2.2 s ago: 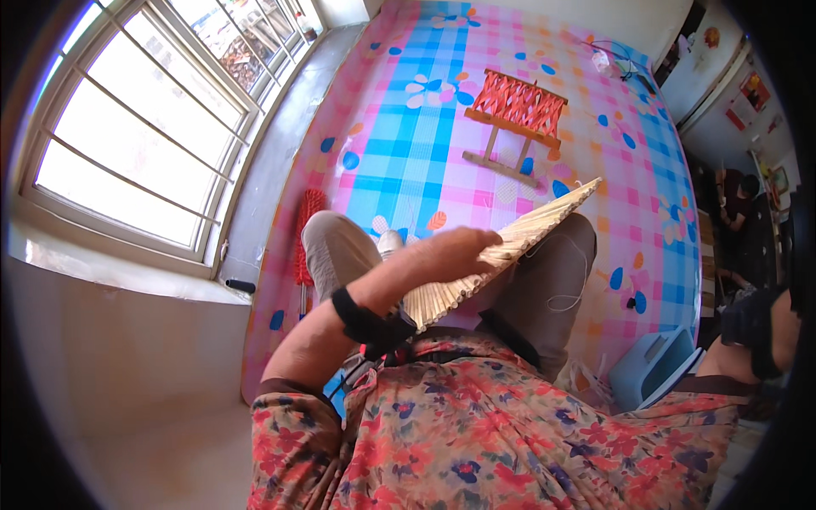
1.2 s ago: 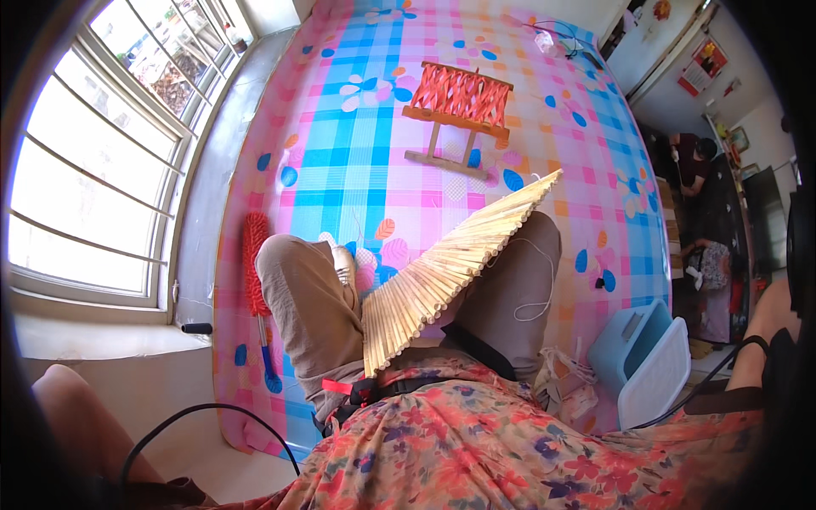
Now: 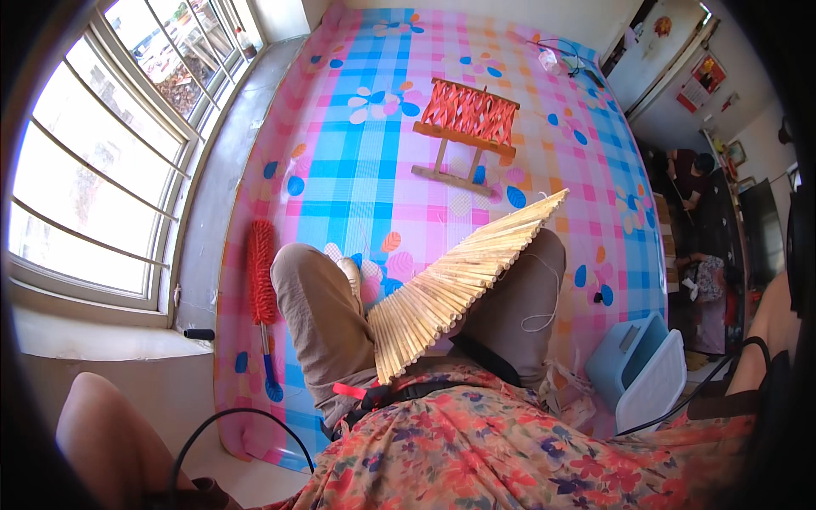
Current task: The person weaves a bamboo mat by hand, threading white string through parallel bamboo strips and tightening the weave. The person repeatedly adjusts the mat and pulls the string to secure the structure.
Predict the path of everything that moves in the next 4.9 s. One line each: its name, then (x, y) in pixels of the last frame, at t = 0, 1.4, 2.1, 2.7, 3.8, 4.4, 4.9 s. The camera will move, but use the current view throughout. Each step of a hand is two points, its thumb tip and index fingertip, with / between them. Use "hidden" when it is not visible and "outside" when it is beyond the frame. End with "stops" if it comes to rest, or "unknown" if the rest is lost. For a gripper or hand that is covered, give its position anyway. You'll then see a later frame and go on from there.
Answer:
square bamboo stick mat: (451, 282) (451, 282) (451, 282) (471, 258) (451, 225) (460, 225) (471, 245)
left hand: (600, 418)/(674, 311) (580, 475)/(695, 359) unknown
right hand: (746, 420)/(733, 367) (770, 380)/(756, 327) (749, 253)/(728, 221) (526, 265)/(532, 253) (426, 264)/(427, 248) (439, 251)/(439, 239) (489, 301)/(483, 301)

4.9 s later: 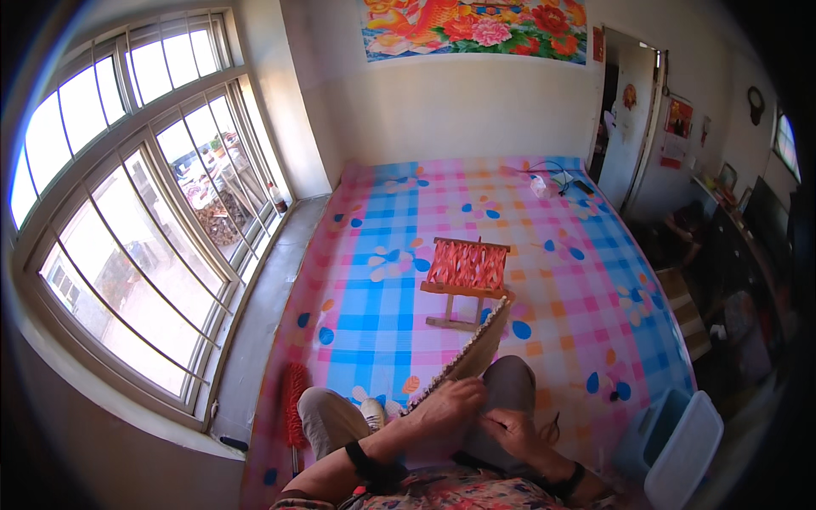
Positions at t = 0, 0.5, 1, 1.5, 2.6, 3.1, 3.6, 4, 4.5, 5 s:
square bamboo stick mat: (459, 380) (456, 372) (452, 377) (444, 384) (469, 369) (457, 359) (440, 352) stops
white string with needle: hidden (537, 378) (519, 401) (514, 400) (498, 389) (509, 394) hidden hidden hidden hidden
left hand: (469, 419)/(484, 396) (466, 380)/(463, 378) (484, 388)/(500, 357) (495, 405)/(499, 402) (429, 404)/(419, 366) (413, 382)/(413, 357) (370, 404)/(366, 371) (371, 412)/(367, 375) (381, 410)/(373, 372) (380, 411)/(372, 370)
right hand: (480, 421)/(476, 421) (609, 374)/(604, 383) (559, 400)/(561, 399) (535, 400)/(536, 396) (507, 372)/(502, 367) (447, 374)/(444, 364) (411, 387)/(404, 372) (406, 390)/(403, 379) (416, 392)/(410, 380) (420, 394)/(411, 382)

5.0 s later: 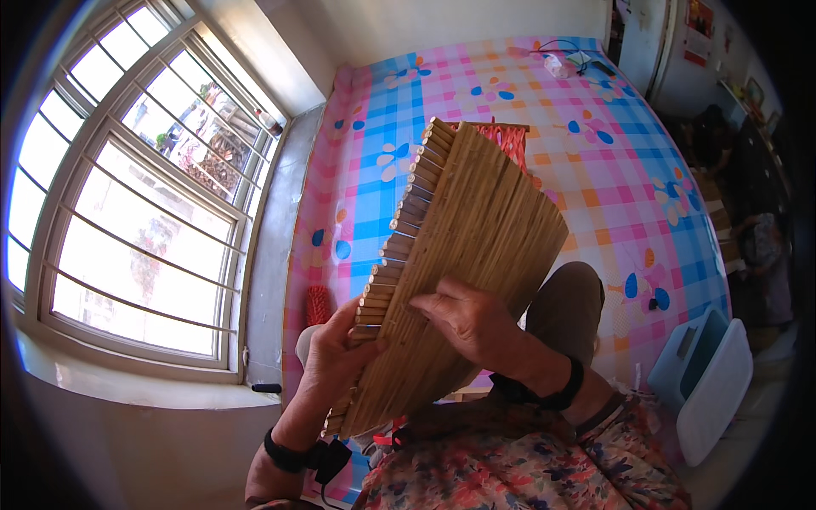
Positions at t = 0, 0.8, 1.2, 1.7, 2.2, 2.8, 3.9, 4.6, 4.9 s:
square bamboo stick mat: (446, 270) (461, 265) (490, 284) (510, 289) (507, 288) (505, 288) (498, 286) stops
left hand: (385, 342)/(371, 293) (408, 337)/(400, 290) (452, 328)/(452, 299) (482, 313)/(483, 296) (483, 306)/(478, 298) (488, 308)/(482, 297) (481, 304)/(480, 295) (479, 303)/(478, 290) (481, 302)/(477, 288)
right hand: (427, 319)/(415, 304) (454, 310)/(445, 302) (479, 314)/(475, 308) (506, 313)/(500, 302) (518, 332)/(514, 318) (518, 324)/(514, 319) (514, 317)/(510, 316) (510, 309)/(508, 312) (505, 303)/(504, 308)

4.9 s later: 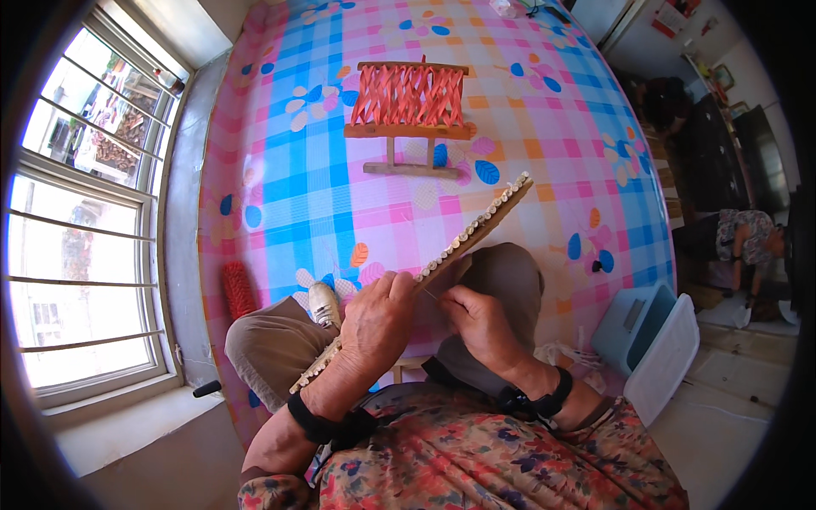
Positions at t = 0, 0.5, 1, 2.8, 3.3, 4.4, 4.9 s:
square bamboo stick mat: (427, 274) (428, 277) (435, 304) (424, 309) (431, 308) (387, 291) (372, 245)
left hand: (411, 299)/(406, 286) (404, 297)/(403, 289) (429, 337)/(431, 317) (443, 353)/(444, 343) (440, 347)/(442, 340) (428, 392)/(437, 376) (393, 345)/(399, 326)
right hand: (441, 301)/(440, 305) (430, 289)/(423, 286) (459, 324)/(454, 329) (472, 327)/(465, 325) (461, 317)/(454, 320) (559, 348)/(544, 294) (493, 320)/(479, 295)

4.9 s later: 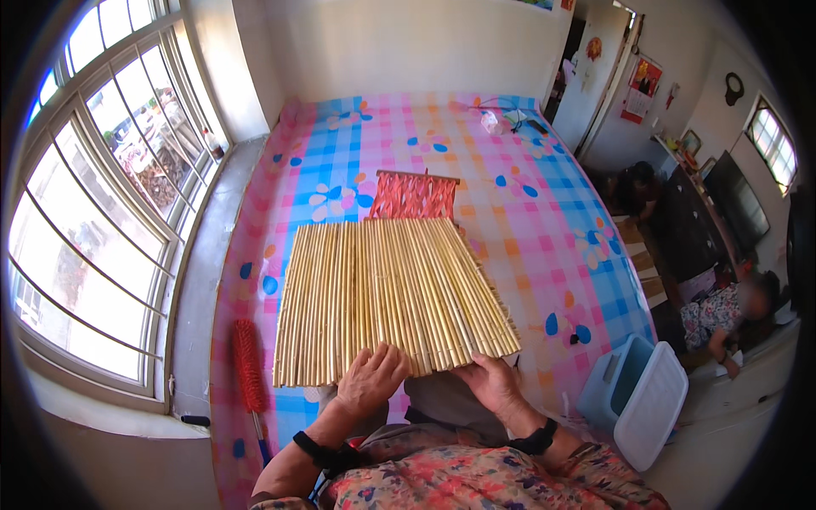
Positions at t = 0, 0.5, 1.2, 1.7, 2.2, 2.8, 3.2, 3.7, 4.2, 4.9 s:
square bamboo stick mat: (385, 293) (373, 290) (359, 286) (356, 281) (354, 284) (358, 289) (358, 287) (357, 288) (371, 284) (359, 287)
white string with needle: hidden hidden hidden hidden (396, 321) (385, 347) (423, 318) (384, 333) (356, 339) (389, 318)
left hand: (394, 376)/(401, 357) (382, 384)/(390, 356) (387, 384)/(394, 357) (380, 388)/(390, 360) (374, 387)/(384, 360) (368, 376)/(372, 361) (371, 384)/(378, 362) (371, 382)/(381, 362) (367, 379)/(375, 358) (372, 388)/(383, 363)
right hand: (477, 353)/(465, 339) (413, 353)/(416, 350) (396, 351)/(405, 351) (391, 346)/(396, 346) (430, 258)/(419, 272) (392, 342)/(389, 337) (397, 352)/(399, 346) (386, 339)/(389, 342) (353, 324)/(351, 329) (393, 297)/(395, 299)

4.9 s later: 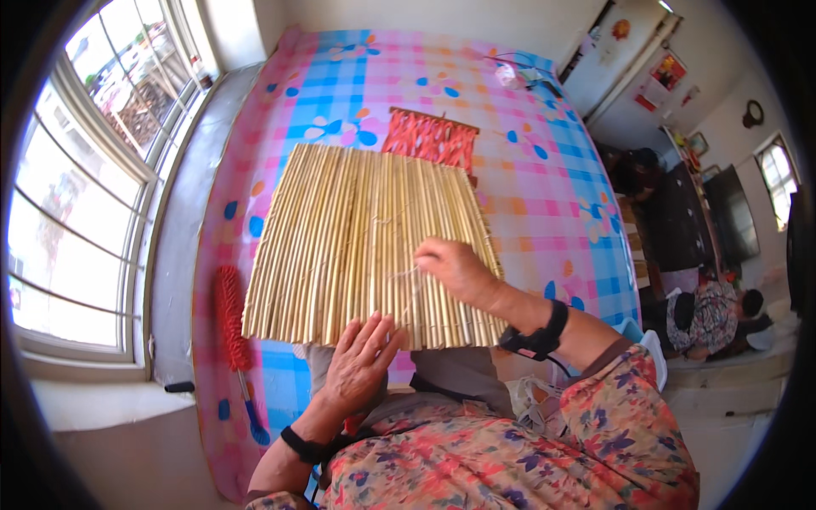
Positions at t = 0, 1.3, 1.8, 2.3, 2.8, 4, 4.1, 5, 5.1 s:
white string with needle: (408, 283) (413, 267) (416, 264) (387, 277) (420, 268) (409, 271) stops
left hand: (382, 359)/(397, 333) (367, 364)/(372, 341) (367, 368)/(374, 345) (370, 365)/(376, 344) (370, 364)/(378, 340) (332, 328)/(332, 319) (333, 328)/(331, 319) (329, 327)/(334, 318) (319, 325)/(329, 315)
right hand: (415, 260)/(416, 260) (384, 311)/(378, 304) (380, 299)/(372, 295) (389, 253)/(380, 261) (354, 273)/(348, 280) (351, 286)/(344, 290) (348, 292)/(342, 296) (345, 299)/(341, 298) (346, 299)/(342, 298)

